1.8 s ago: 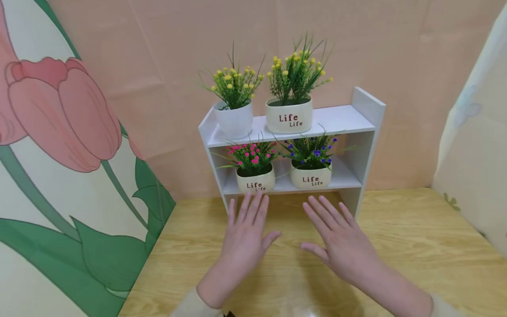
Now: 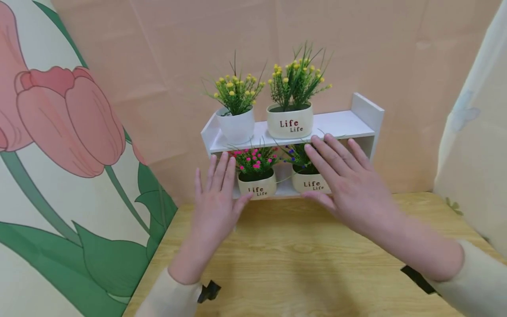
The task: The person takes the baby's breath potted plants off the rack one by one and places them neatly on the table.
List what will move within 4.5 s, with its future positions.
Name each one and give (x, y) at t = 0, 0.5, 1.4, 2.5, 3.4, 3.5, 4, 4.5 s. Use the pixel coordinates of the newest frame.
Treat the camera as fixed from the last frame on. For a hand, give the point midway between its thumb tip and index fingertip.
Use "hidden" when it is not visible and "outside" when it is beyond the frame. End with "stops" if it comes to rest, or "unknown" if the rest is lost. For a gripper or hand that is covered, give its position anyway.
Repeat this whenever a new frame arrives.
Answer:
left hand: (252, 176) (239, 159) (229, 139) (244, 154) stops
right hand: (315, 170) (316, 148) (322, 123) (317, 106) (306, 108) stops

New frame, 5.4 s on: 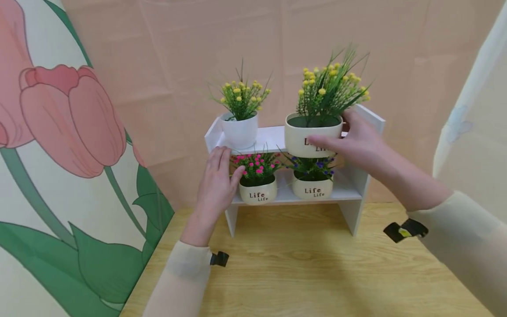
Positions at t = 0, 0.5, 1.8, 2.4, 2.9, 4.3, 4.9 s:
yellow flowers in cream oval Life pot: (315, 122) (329, 137) (358, 192) (379, 207) (396, 218) (408, 245) (411, 246)
right hand: (327, 125) (341, 140) (373, 192) (391, 210) (410, 221) (424, 251) (431, 257)

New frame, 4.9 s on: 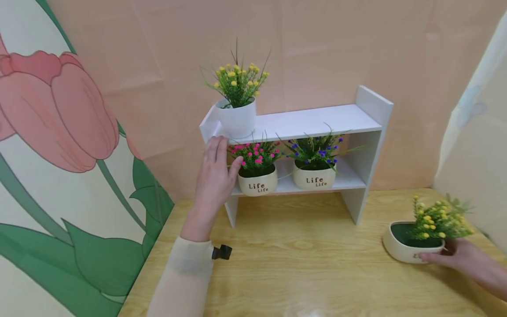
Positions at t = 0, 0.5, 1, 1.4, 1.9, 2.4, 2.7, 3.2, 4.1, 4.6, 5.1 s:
right hand: (436, 244) (455, 237) (481, 227) (473, 214) (434, 201) (389, 192) (367, 187) (348, 173) (333, 163) (329, 161) (329, 162)

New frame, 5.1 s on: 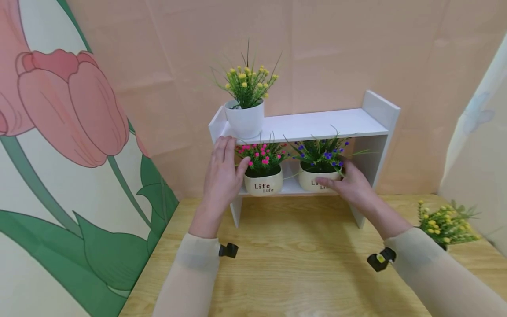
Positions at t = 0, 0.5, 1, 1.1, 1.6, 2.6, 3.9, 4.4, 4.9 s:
blue flowers in cream oval Life pot: (320, 169) (321, 172) (325, 178) (325, 179) (329, 186) (342, 209) (358, 235) (360, 239) (360, 241)
right hand: (334, 165) (335, 169) (346, 176) (347, 178) (350, 186) (360, 204) (377, 232) (380, 235) (379, 239)

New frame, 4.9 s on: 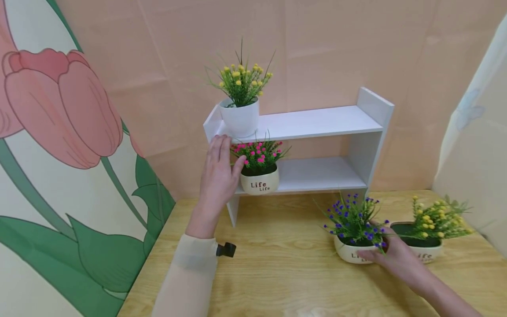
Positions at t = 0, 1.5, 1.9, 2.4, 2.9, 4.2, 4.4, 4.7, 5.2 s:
right hand: (375, 235) (381, 238) (388, 239) (397, 239) (396, 218) (359, 146) (359, 142) stops

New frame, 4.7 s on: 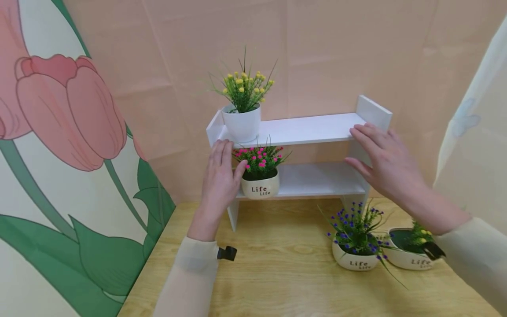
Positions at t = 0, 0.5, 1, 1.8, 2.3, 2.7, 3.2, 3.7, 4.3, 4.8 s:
left hand: (248, 151) (248, 151) (248, 150) (249, 174) (254, 193) (258, 193) (258, 182) (259, 175) (263, 175) (264, 176)

